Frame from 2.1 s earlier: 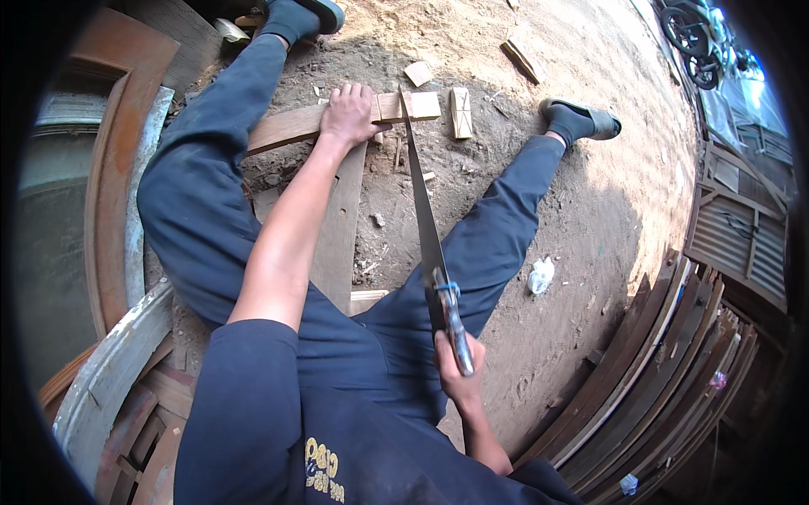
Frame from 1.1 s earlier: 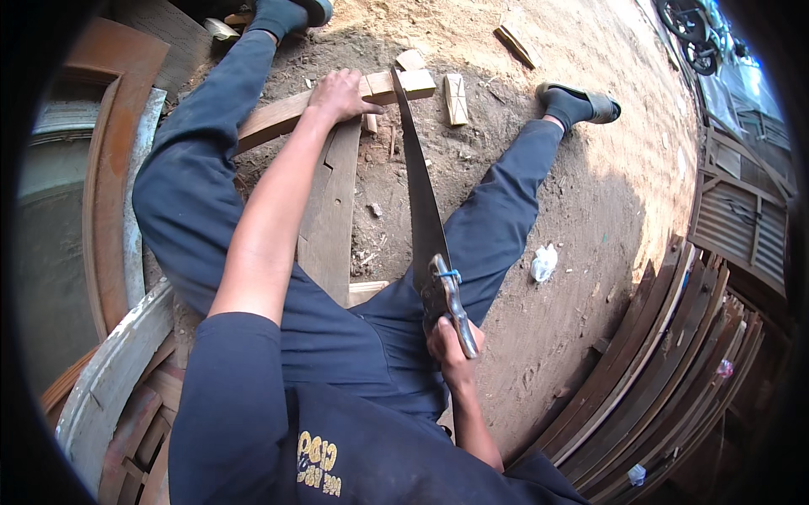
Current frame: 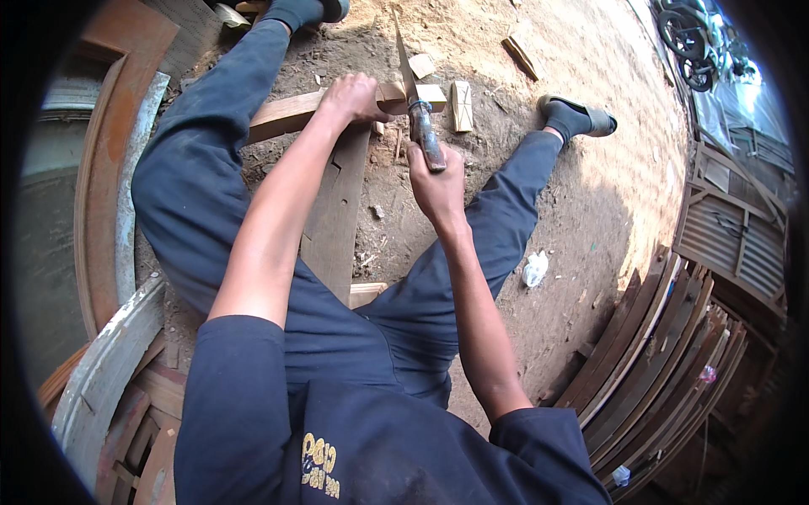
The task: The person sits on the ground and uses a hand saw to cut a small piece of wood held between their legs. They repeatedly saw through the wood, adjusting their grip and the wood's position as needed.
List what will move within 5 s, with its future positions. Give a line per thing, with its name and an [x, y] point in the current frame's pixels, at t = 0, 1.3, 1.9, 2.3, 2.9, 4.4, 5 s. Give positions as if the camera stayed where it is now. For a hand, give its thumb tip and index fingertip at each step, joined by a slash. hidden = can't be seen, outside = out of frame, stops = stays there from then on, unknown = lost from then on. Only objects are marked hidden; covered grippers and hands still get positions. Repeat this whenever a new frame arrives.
hand saw: [415, 96] [432, 85] [413, 73] [414, 126] [420, 118] [424, 96] [457, 251]
curved wooden piece: [335, 106] [327, 103] [329, 102] [335, 116] [334, 121] [299, 126] [297, 122]
left hand: [386, 122]/[367, 81] [380, 112]/[360, 81] [377, 114]/[362, 81] [373, 139]/[369, 106] [376, 136]/[371, 101] [274, 102]/[251, 122] [272, 103]/[251, 120]
right hand: [417, 149]/[420, 170] [437, 139]/[438, 161] [419, 117]/[420, 144] [413, 195]/[412, 219] [420, 178]/[422, 200] [416, 146]/[415, 168] [465, 341]/[460, 353]

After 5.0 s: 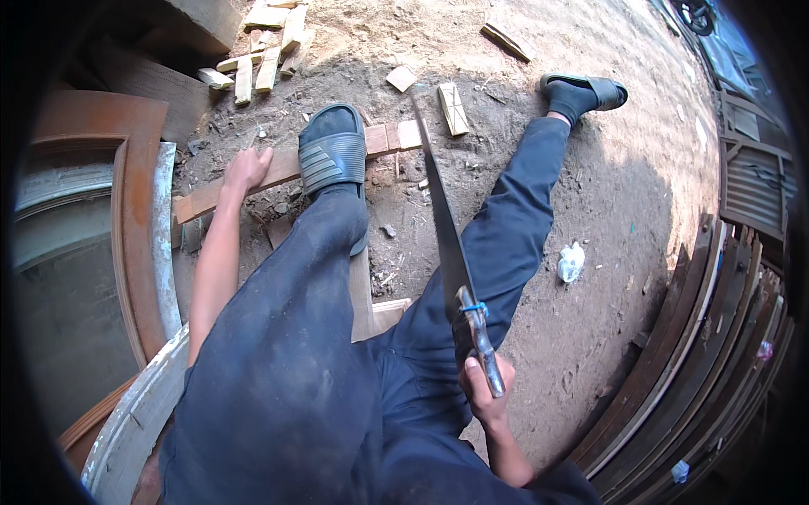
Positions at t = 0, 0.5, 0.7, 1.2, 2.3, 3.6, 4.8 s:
hand saw: [454, 263] [391, 110] [388, 108] [444, 301] [393, 150] [397, 132] [473, 157]
right hand: [469, 355]/[467, 367] [407, 165]/[410, 182] [404, 164]/[406, 179] [462, 395]/[461, 405] [402, 230]/[405, 245] [427, 184]/[432, 201] [487, 232]/[489, 249]

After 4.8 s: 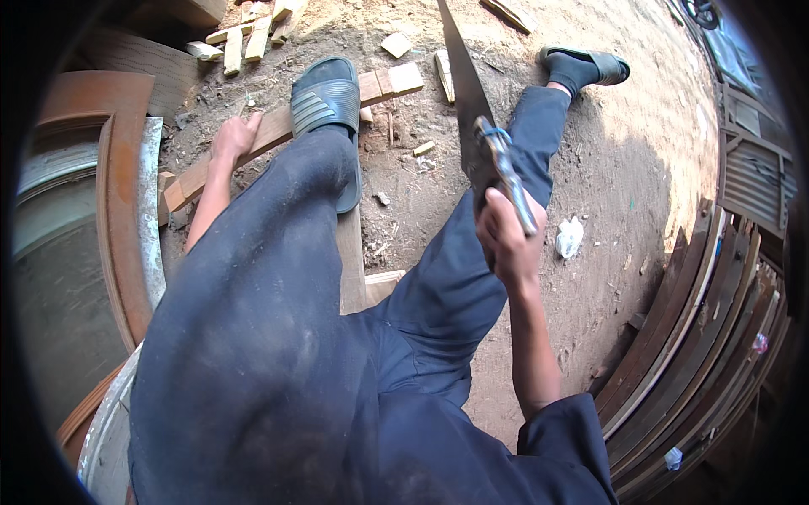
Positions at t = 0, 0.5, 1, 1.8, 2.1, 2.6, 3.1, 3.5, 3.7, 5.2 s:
hand saw: [474, 116] [391, 72] [375, 76] [470, 205] [394, 63] [394, 108] [402, 108] [377, 58] [387, 63] [417, 176]
left hand: [258, 112]/[246, 136] [260, 115]/[248, 144] [260, 115]/[248, 145] [254, 116]/[245, 145] [258, 115]/[248, 144] [258, 112]/[248, 140] [260, 109]/[249, 134] [260, 113]/[249, 140] [261, 110]/[249, 138] [284, 153]/[278, 116]
right hand: [489, 195]/[490, 214] [409, 122]/[414, 140] [385, 127]/[394, 145] [489, 304]/[488, 311] [410, 121]/[415, 138] [410, 179]/[413, 192] [415, 189]/[421, 202] [394, 110]/[399, 125] [398, 116]/[400, 132] [438, 265]/[440, 276]

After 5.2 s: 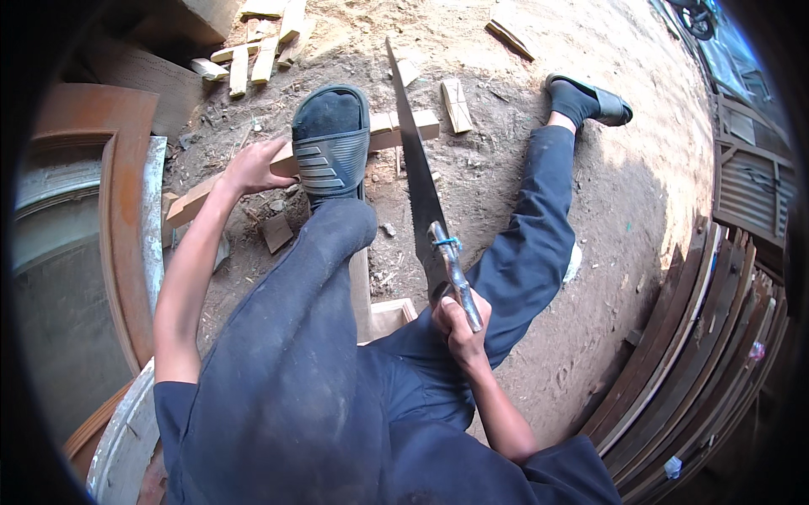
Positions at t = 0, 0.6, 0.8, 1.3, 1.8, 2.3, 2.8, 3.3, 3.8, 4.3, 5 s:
hand saw: [427, 212] [450, 189] [451, 187] [439, 200] [432, 194] [427, 196] [424, 189] [423, 183] [423, 188] [421, 179] [426, 179]
left hand: [292, 181]/[286, 142] [296, 183]/[284, 158] [294, 178]/[280, 161] [286, 193]/[281, 156] [286, 193]/[277, 158] [285, 193]/[277, 157] [289, 191]/[279, 151] [284, 191]/[278, 150] [283, 190]/[276, 148] [292, 186]/[276, 155] [294, 191]/[273, 173]
right hand: [447, 299]/[449, 309] [494, 261]/[492, 285] [495, 256]/[495, 279] [482, 270]/[485, 296] [478, 263]/[482, 288] [473, 266]/[473, 287] [463, 255]/[461, 279] [451, 251]/[454, 267] [477, 244]/[477, 267] [451, 248]/[453, 264] [487, 240]/[483, 264]

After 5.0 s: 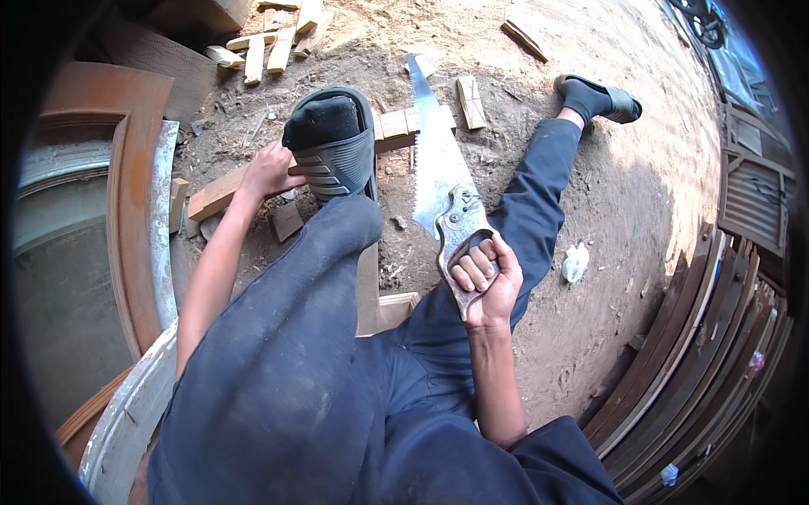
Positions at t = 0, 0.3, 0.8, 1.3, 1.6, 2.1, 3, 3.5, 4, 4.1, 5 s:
hand saw: [441, 170] [445, 169] [516, 137] [483, 115] [484, 116] [441, 89] [415, 112] [422, 112] [467, 79] [490, 76] [450, 128]
left hand: [304, 181]/[284, 163] [304, 181]/[285, 156] [294, 183]/[280, 157] [295, 156]/[284, 148] [290, 132]/[270, 168] [290, 135]/[270, 170] [289, 129]/[271, 156] [293, 131]/[274, 155] [286, 132]/[268, 156] [288, 130]/[269, 155] [292, 134]/[277, 135]
right hand: [499, 233]/[496, 257] [507, 239]/[505, 260] [509, 195]/[507, 206] [451, 167]/[464, 176] [473, 155]/[471, 165] [466, 157]/[459, 182] [434, 168]/[434, 184] [447, 172]/[445, 187] [476, 167]/[471, 184] [472, 174]/[467, 183] [473, 201]/[473, 215]

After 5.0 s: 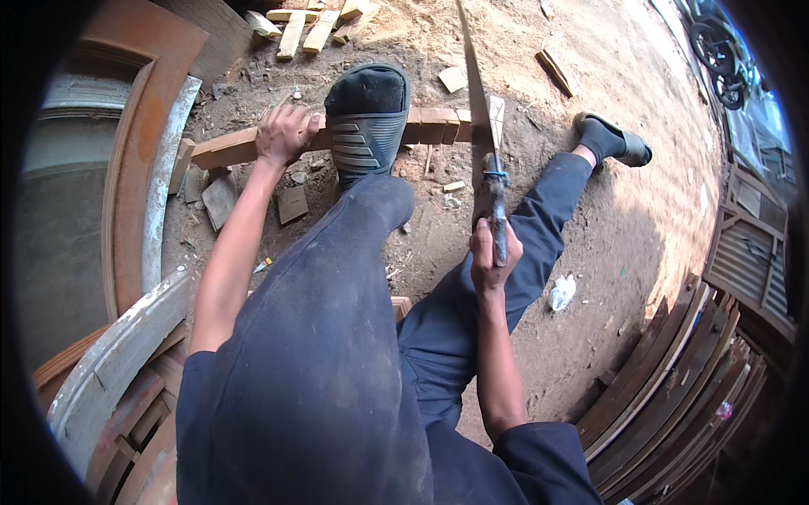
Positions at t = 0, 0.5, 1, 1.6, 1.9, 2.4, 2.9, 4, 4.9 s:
hand saw: [484, 145] [505, 164] [486, 162] [460, 159] [456, 155] [456, 155] [456, 155] [456, 155] [454, 164]
curved wooden piece: [334, 130] [347, 140] [344, 134] [348, 133] [346, 133] [347, 132] [347, 132] [334, 123] [332, 130]
left hand: [320, 116]/[303, 114] [325, 151]/[309, 123] [291, 141]/[303, 124] [290, 138]/[306, 118] [290, 140]/[306, 119] [289, 137]/[305, 120] [289, 137]/[304, 122] [335, 122]/[315, 119] [326, 117]/[315, 118]
right hand: [488, 218]/[485, 232] [496, 230]/[494, 245] [481, 228]/[481, 241] [435, 236]/[446, 223] [440, 192]/[440, 183] [463, 141]/[452, 135] [458, 138]/[444, 131] [460, 146]/[447, 151] [431, 249]/[434, 250]

